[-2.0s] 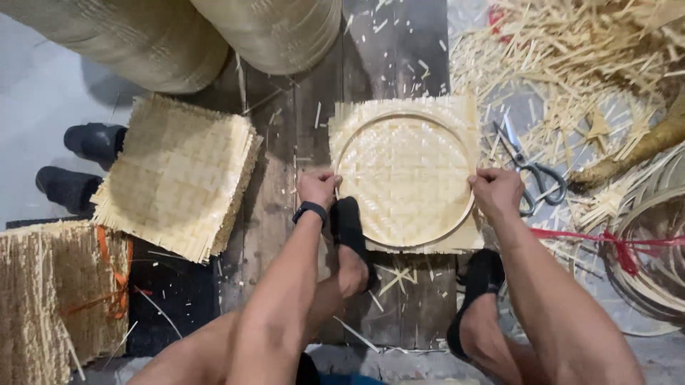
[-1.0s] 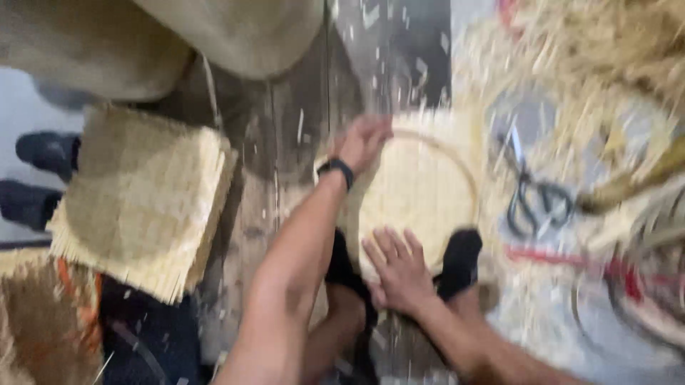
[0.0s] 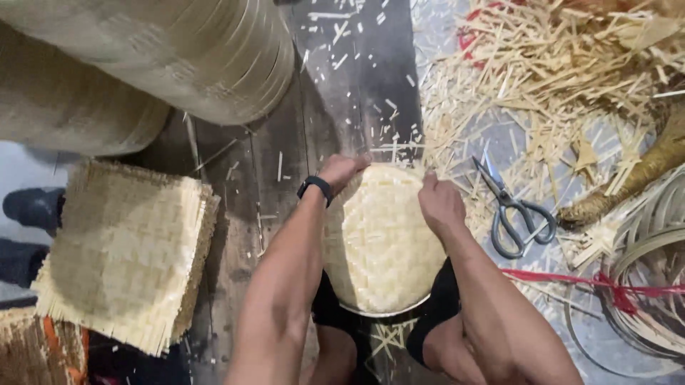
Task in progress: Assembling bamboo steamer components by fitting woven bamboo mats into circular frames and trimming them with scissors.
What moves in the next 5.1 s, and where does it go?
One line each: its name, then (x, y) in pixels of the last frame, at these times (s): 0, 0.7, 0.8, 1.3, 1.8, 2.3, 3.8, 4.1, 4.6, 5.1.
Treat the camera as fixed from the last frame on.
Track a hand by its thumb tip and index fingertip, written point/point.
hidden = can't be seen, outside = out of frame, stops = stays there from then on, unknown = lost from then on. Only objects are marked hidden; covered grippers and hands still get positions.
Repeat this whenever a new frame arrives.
woven bamboo mat: (383, 240) (373, 257) (368, 251) (363, 247) (363, 247) (406, 284) (382, 268) (383, 274) (382, 275) (383, 269)
bamboo hoop: (385, 241) (383, 251) (382, 241) (369, 273) (369, 273) (403, 286) (379, 265) (382, 270) stops
round wooden mold: hidden hidden hidden hidden hidden (389, 253) (373, 253) (374, 259) stops
metal scissors: (512, 210) (512, 210) (512, 210) (512, 210) (512, 210) (512, 210) (454, 229) (467, 234) (457, 229) (444, 223)
left hand: (367, 163)/(362, 174) (310, 192)/(313, 220) (311, 191)/(315, 214) (458, 317)/(474, 307) (330, 255)/(318, 246) (248, 232)/(289, 216) (414, 267)/(390, 217) (410, 282)/(401, 227) (401, 305)/(413, 255) (429, 269)/(380, 236)
right hand: (428, 174)/(431, 196) (322, 180)/(347, 180) (324, 181)/(349, 180) (584, 249)/(593, 230) (466, 287)/(472, 273) (501, 230)/(468, 240) (450, 238)/(472, 226) (472, 238)/(481, 226) (461, 238)/(477, 226) (454, 234)/(466, 219)

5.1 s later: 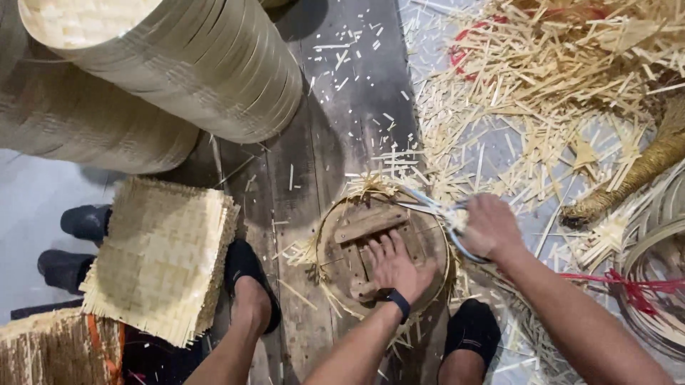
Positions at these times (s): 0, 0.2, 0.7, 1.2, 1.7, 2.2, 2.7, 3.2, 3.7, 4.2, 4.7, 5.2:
woven bamboo mat: (382, 255) (380, 260) (383, 260) (383, 259) (384, 255) (388, 264) (386, 263) (391, 262) (386, 265) (385, 266) (381, 271) (381, 270)
bamboo hoop: (383, 257) (381, 262) (384, 260) (384, 261) (383, 256) (388, 265) (386, 264) (391, 263) (385, 265) (385, 266) (381, 272) (381, 270)
round wooden mold: (382, 255) (380, 258) (382, 259) (384, 259) (382, 255) (386, 265) (384, 264) (386, 261) (381, 266) stops
metal scissors: (449, 217) (465, 218) (473, 227) (461, 224) (458, 215) (440, 220) (435, 219) (450, 221) (455, 221) (464, 226) (457, 232) (481, 229)
left hand: (435, 261)/(388, 231) (436, 276)/(392, 235) (415, 304)/(399, 250) (393, 318)/(403, 265) (428, 264)/(385, 221) (419, 289)/(396, 233) (400, 308)/(408, 249) (430, 268)/(384, 238) (421, 294)/(387, 246) (397, 309)/(398, 258) (383, 326)/(400, 270) (390, 321)/(400, 270)
right hand: (463, 229)/(475, 214) (475, 223)/(482, 215) (478, 232)/(491, 228) (469, 228)/(479, 213) (461, 230)/(483, 215) (455, 229)/(467, 213) (456, 224)/(466, 219) (466, 230)/(476, 217) (472, 224)/(476, 214) (472, 228)/(482, 222) (462, 241)/(473, 236) (478, 229)/(487, 231)

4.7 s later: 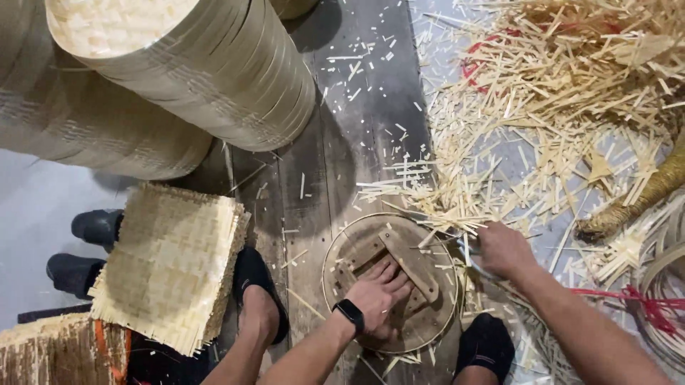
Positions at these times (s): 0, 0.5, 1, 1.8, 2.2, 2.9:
woven bamboo mat: (391, 283) (391, 283) (393, 287) (386, 284) (396, 258) (392, 249)
bamboo hoop: (391, 283) (391, 283) (393, 287) (386, 284) (396, 258) (392, 249)
round wooden mold: (391, 282) (391, 281) (394, 287) (383, 285) (395, 257) (395, 241)
metal scissors: (469, 244) (494, 242) (515, 233) stops
left hand: (391, 338)/(409, 282) (399, 333)/(410, 281) (410, 219)/(400, 222) (333, 245)/(322, 245) (346, 285)/(343, 284) (360, 288)/(345, 281)
right hand: (474, 253)/(485, 248) (491, 241)/(500, 243) (448, 274)/(450, 279) (443, 303)/(447, 300) (457, 279)/(459, 277) (395, 269)/(402, 241)

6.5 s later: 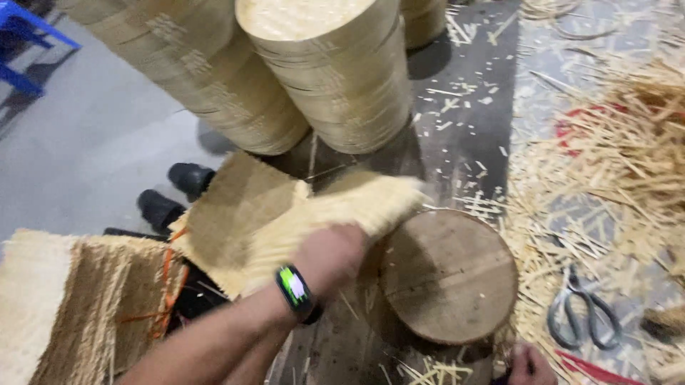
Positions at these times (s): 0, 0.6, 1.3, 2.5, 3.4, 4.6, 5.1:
woven bamboo mat: (326, 219) (450, 290) (497, 310) (435, 281) (451, 276) stops
bamboo hoop: hidden hidden hidden hidden (492, 274) (447, 279) (451, 274)
left hand: (351, 245)/(348, 240) (381, 271)/(374, 268) (464, 375)/(464, 367) (433, 347)/(431, 278) (381, 218)/(390, 230) (380, 257)/(380, 244) (384, 258)/(382, 251)
right hand: (520, 348)/(517, 342) (522, 322)/(526, 319) (446, 327)/(457, 296) outside (648, 235)/(597, 257) (519, 296)/(529, 290) (526, 291)/(534, 289)

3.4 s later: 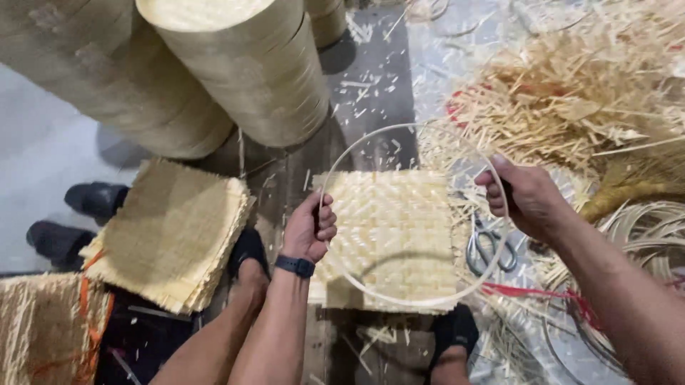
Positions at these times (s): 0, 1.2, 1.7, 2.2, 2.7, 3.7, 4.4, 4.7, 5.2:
woven bamboo mat: (387, 241) (387, 241) (387, 241) (387, 241) (387, 224) (386, 243) (384, 249) (384, 257) (380, 262)
bamboo hoop: (413, 214) (383, 241) (385, 237) (386, 237) (388, 242) (386, 249) (386, 252) (386, 258) (389, 258)
left hand: (315, 191)/(325, 200) (321, 237)/(318, 226) (325, 238)/(321, 233) (326, 236)/(322, 229) (377, 179)/(373, 164) (385, 185)/(373, 201) (387, 177)/(376, 188) (380, 188)/(371, 198) (331, 211)/(331, 226)
right hand: (505, 155)/(480, 181) (439, 237)/(445, 231) (443, 233)/(448, 230) (443, 233)/(451, 230) (352, 295)/(357, 253) (427, 200)/(439, 206) (418, 185)/(419, 206) (409, 182)/(431, 185) (338, 195)/(366, 204)

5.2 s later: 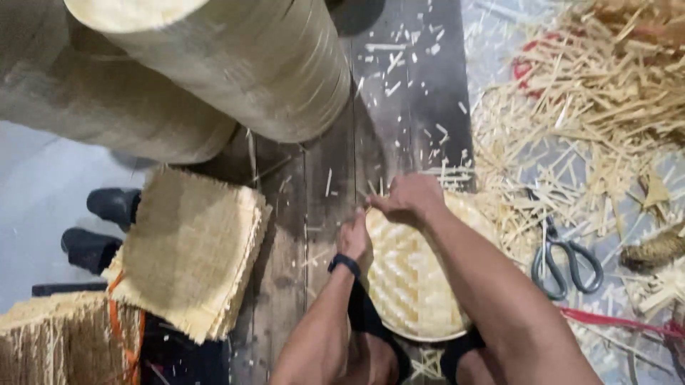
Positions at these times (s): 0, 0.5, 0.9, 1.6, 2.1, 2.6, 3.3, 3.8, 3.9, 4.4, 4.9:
round wooden mold: hidden hidden hidden (432, 269) (432, 264) (427, 263) (423, 266) (423, 266) (419, 274) (413, 274) (411, 267)
metal scissors: (560, 253) (560, 253) (560, 253) (560, 253) (537, 264) (517, 287) (516, 253) (497, 236) (516, 254) (512, 247) (512, 243)
woven bamboo mat: (417, 273) (423, 225) (414, 247) (432, 271) (430, 263) (425, 264) (420, 269) (421, 268) (417, 275) (412, 274) (409, 269)
bamboo hoop: (428, 267) (422, 226) (414, 249) (432, 268) (430, 265) (425, 264) (420, 267) (421, 267) (417, 275) (411, 274) (409, 269)
left hand: (358, 209)/(359, 221) (322, 205)/(324, 215) (337, 225)/(351, 233) (350, 226)/(360, 227) (478, 274)/(438, 227) (465, 274)/(456, 235) (453, 293)/(458, 251) (440, 306)/(459, 268) (433, 307)/(456, 273) (435, 329)/(451, 298) (429, 313)/(424, 261)
right hand: (366, 203)/(402, 209) (629, 248)/(654, 262) (503, 271)/(500, 263) (514, 273)/(509, 260) (533, 289)/(554, 268) (507, 289)/(527, 288) (505, 262)/(534, 247) (498, 261)/(515, 239) (516, 260)/(527, 243) (518, 259)/(523, 250) (515, 256)/(521, 252)

